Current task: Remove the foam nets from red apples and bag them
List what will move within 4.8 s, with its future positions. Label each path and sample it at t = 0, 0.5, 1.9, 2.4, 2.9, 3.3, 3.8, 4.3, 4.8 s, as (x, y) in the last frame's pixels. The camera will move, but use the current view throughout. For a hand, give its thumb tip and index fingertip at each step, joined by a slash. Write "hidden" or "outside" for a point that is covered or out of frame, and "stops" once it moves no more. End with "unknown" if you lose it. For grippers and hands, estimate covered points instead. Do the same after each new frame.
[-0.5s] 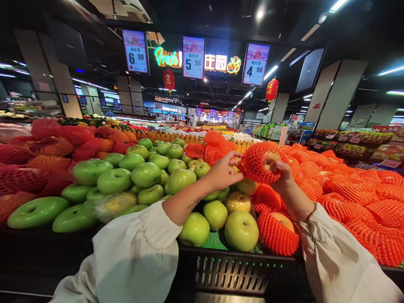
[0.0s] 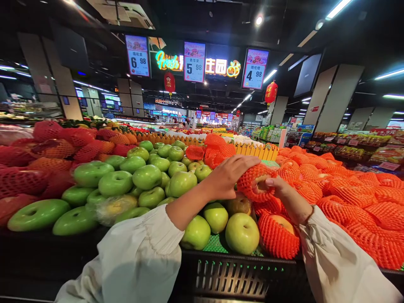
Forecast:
red-yellow apple: (259, 182) (253, 172) (271, 150) hidden hidden hidden hidden hidden hidden
orange foam net: (255, 183) (250, 173) (271, 151) hidden hidden hidden hidden hidden hidden
left hand: (249, 191)/(262, 163) (249, 192)/(246, 156) (238, 175)/(237, 165) (236, 177)/(233, 166) (229, 174)/(224, 164) (225, 172)/(220, 166) (228, 167)/(228, 164) (223, 168)/(222, 167) (224, 153)/(225, 154)

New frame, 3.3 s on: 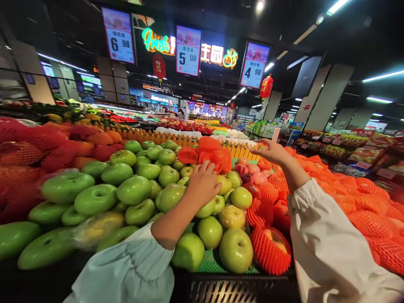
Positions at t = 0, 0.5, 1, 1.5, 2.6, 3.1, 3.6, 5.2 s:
red apple: (259, 178) (255, 176) (252, 174) (250, 172) (232, 176) (244, 201) (237, 186) (231, 178)
orange foam net: (222, 161) (222, 161) (222, 161) (231, 161) hidden hidden (251, 174) (237, 176)
left hand: (220, 183)/(215, 175) (223, 179)/(223, 175) (218, 179)/(217, 176) (220, 169)/(221, 168) (242, 193)/(229, 164) (248, 223)/(248, 185) (244, 204)/(236, 171) (227, 171)/(229, 167)
right hand: (250, 152)/(256, 143) (246, 176)/(247, 171) (241, 182)/(249, 178) (243, 176)/(254, 172) (240, 192)/(241, 158) unknown

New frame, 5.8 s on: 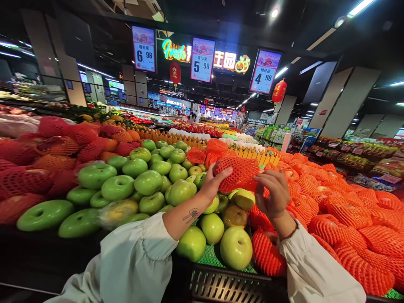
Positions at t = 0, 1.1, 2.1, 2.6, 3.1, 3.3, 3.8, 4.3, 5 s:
red apple: (234, 174) (234, 178) (244, 181) (239, 182) (268, 162) (288, 164) hidden hidden hidden
orange foam net: (237, 174) (236, 177) (242, 181) (239, 182) (268, 162) (288, 164) hidden hidden hidden
left hand: (231, 169)/(225, 163) (229, 166)/(228, 168) (246, 196)/(237, 164) (240, 189)/(241, 166) (240, 182)/(236, 162) (238, 181)/(234, 165) (238, 180)/(234, 169) (239, 180)/(235, 172) (239, 181)/(235, 174)
right hand: (257, 186)/(251, 179) (231, 193)/(245, 172) (243, 194)/(258, 168) (227, 199)/(241, 165) (275, 160)/(276, 157) (280, 159)/(299, 160) (247, 184)/(250, 168) (247, 182)/(249, 170) (245, 182)/(246, 173)

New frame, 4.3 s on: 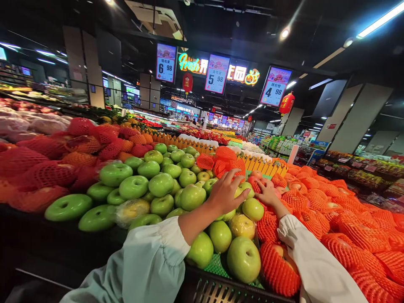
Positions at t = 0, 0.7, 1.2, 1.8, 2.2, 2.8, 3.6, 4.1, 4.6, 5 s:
deep red apple: hidden hidden hidden hidden hidden hidden (285, 178) (248, 182) (249, 190) (251, 193)
left hand: (249, 189)/(245, 181) (249, 190)/(244, 182) (248, 190)/(244, 183) (238, 189)/(231, 184) (238, 192)/(230, 188) (240, 191)/(232, 188) (241, 191)/(234, 183) (248, 193)/(242, 162) (248, 209)/(247, 173) (247, 212)/(249, 176)
right hand: (253, 192)/(256, 180) (252, 192)/(252, 183) (288, 185)/(290, 182) (268, 201)/(271, 187) (268, 198)/(271, 187) (269, 196)/(275, 182) (277, 177)/(298, 173) (254, 195)/(252, 163) (250, 157)/(248, 155) (240, 167)/(243, 164)

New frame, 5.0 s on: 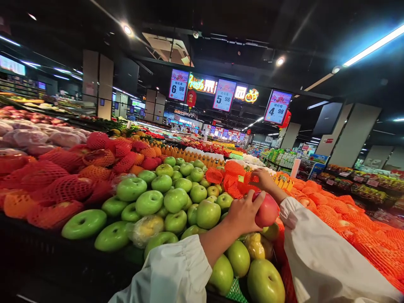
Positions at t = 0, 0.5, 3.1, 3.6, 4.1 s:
deep red apple: (265, 210) (260, 207) (271, 202) (269, 207) (260, 199)
orange foam net: (245, 185) (278, 201) (283, 234) (290, 241) (274, 215)
left hand: (263, 230)/(263, 193) (258, 221)/(258, 189) (269, 210)/(259, 189) (275, 219)/(260, 191) (257, 195)/(245, 185)
right hand: (250, 182)/(252, 179) (278, 199)/(280, 202) (279, 198)/(263, 193) (289, 196)/(262, 197) (281, 193)/(268, 201)

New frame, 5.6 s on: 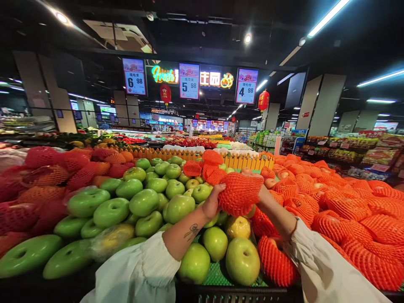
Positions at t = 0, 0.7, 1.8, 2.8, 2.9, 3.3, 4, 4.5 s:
deep red apple: (237, 194) (219, 180) (225, 178) (226, 183) (227, 183) (230, 184) (246, 175) (242, 177)
orange foam net: (241, 193) (222, 180) (226, 178) (227, 183) (228, 183) (231, 184) (246, 175) (242, 177)

